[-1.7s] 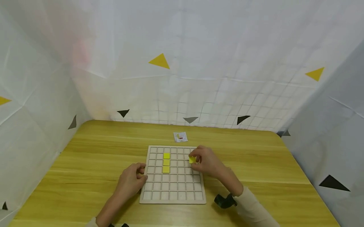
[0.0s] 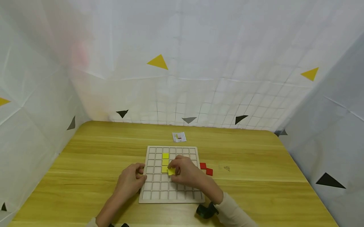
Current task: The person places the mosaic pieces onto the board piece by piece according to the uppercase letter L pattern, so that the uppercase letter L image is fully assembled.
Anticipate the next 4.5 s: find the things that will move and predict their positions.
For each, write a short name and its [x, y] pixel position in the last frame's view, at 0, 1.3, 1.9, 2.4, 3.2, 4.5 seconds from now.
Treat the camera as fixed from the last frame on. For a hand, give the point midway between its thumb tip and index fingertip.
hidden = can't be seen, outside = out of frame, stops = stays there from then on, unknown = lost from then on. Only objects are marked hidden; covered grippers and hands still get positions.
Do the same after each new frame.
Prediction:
yellow square tile: [172, 172] [165, 177] stops
right hand: [173, 174] [167, 178] [167, 179] [174, 175] [196, 165] [213, 173]

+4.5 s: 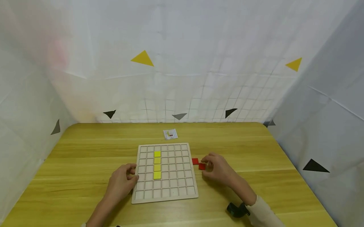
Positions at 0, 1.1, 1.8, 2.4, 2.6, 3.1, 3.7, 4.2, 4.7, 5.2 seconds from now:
red square tile: [202, 166] [202, 166] [204, 164] [200, 164] [198, 165] [192, 166] [184, 168] [178, 170] [172, 171] [166, 173]
right hand: [206, 168] [205, 167] [206, 166] [202, 166] [199, 166] [193, 168] [186, 170] [179, 172] [173, 173] [168, 176]

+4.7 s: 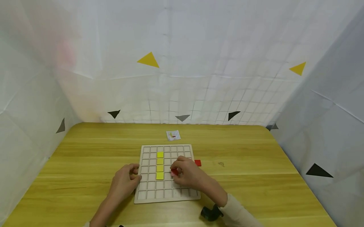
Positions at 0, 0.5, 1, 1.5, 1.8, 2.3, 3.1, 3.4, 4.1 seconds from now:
red square tile: [175, 172] [169, 174] stops
right hand: [176, 174] [170, 176] [170, 177] [175, 174] [178, 174] [184, 172] [197, 168] [201, 168] [203, 165]

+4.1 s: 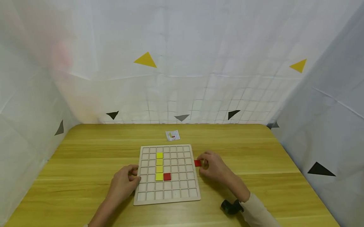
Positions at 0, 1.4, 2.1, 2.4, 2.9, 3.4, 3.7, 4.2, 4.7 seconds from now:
red square tile: [197, 163] [199, 163] [196, 163] [193, 164] [189, 166] [185, 167] [183, 169] [178, 172] [175, 175]
right hand: [203, 165] [202, 164] [199, 165] [195, 165] [191, 167] [188, 169] [185, 171] [180, 174] [178, 177]

